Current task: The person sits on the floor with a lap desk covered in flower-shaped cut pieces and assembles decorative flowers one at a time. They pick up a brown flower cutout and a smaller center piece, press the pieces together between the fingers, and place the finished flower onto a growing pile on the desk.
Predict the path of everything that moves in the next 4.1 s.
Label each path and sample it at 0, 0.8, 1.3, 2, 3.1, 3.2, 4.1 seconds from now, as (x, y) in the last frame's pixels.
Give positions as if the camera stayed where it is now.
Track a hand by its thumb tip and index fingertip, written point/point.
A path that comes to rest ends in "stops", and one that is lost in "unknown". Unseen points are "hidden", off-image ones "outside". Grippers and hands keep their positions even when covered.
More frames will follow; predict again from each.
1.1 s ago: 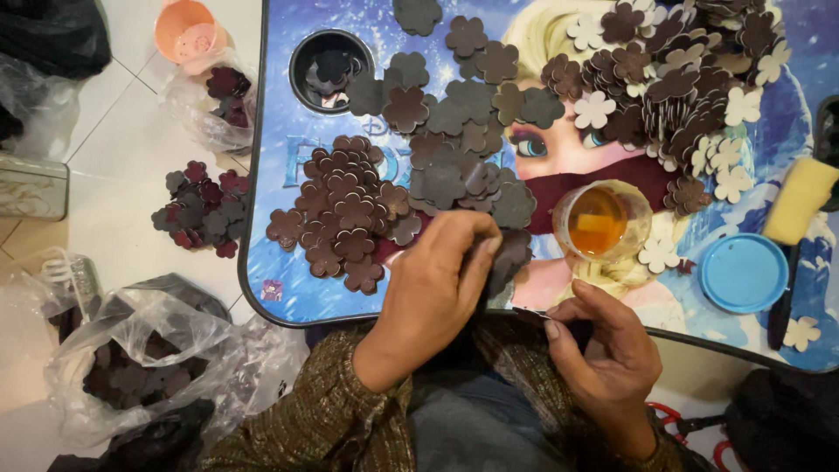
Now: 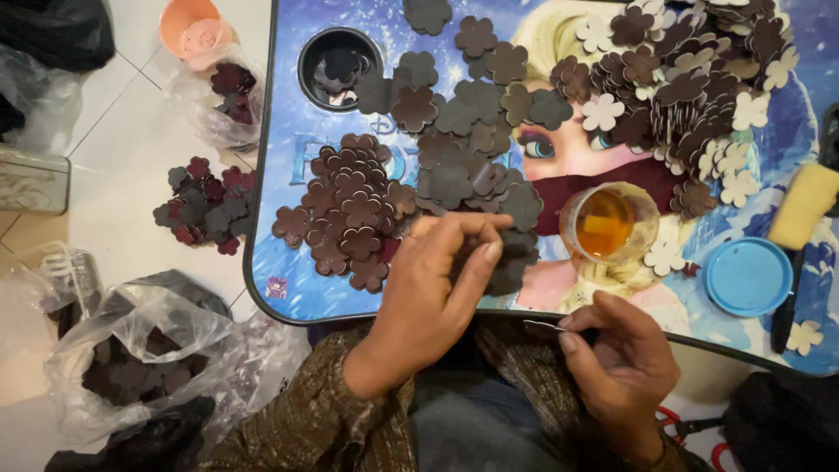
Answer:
brown flower cutout with pale backing: (543, 324) (535, 352) (530, 341) stops
left hand: (485, 256)/(482, 248) (505, 326)/(505, 325) (496, 318)/(508, 314) (516, 348)/(512, 289) (512, 350)/(500, 285) (516, 352)/(503, 281) (518, 352)/(509, 289)
right hand: (566, 337)/(606, 290) (564, 355)/(589, 292) (561, 343)/(590, 281) (552, 344)/(584, 281) (555, 345)/(586, 282) (555, 344)/(586, 281) (546, 346)/(569, 284)

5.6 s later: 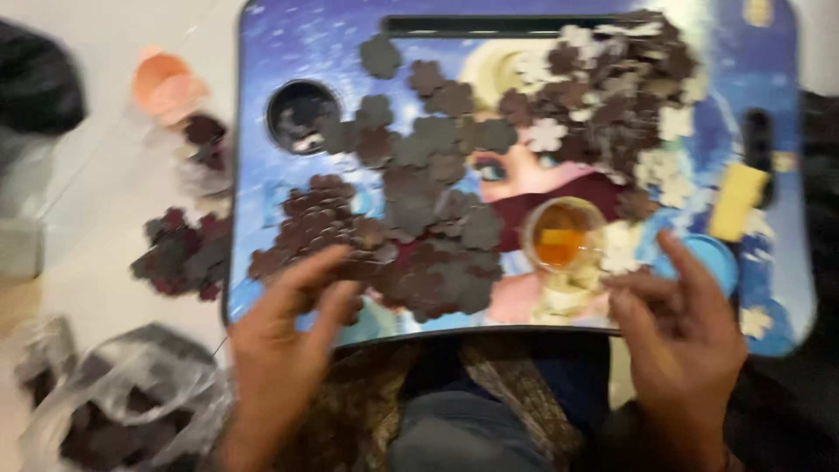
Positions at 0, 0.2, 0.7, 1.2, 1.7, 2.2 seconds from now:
dark brown flower cutout: (338, 266) (319, 251) (317, 244) stops
brown flower cutout with pale backing: (637, 205) (637, 205) (639, 206) (686, 210) (486, 313) (475, 310)
left hand: (348, 292)/(337, 252) (310, 271)/(289, 225) (310, 274)/(255, 224) (483, 337)/(481, 286) (474, 312)/(475, 293) (465, 310)/(468, 288)
right hand: (624, 300)/(669, 243) (704, 217)/(781, 166) (636, 228)/(685, 148) (714, 221)/(811, 166) (542, 284)/(576, 246) (536, 275)/(571, 238)

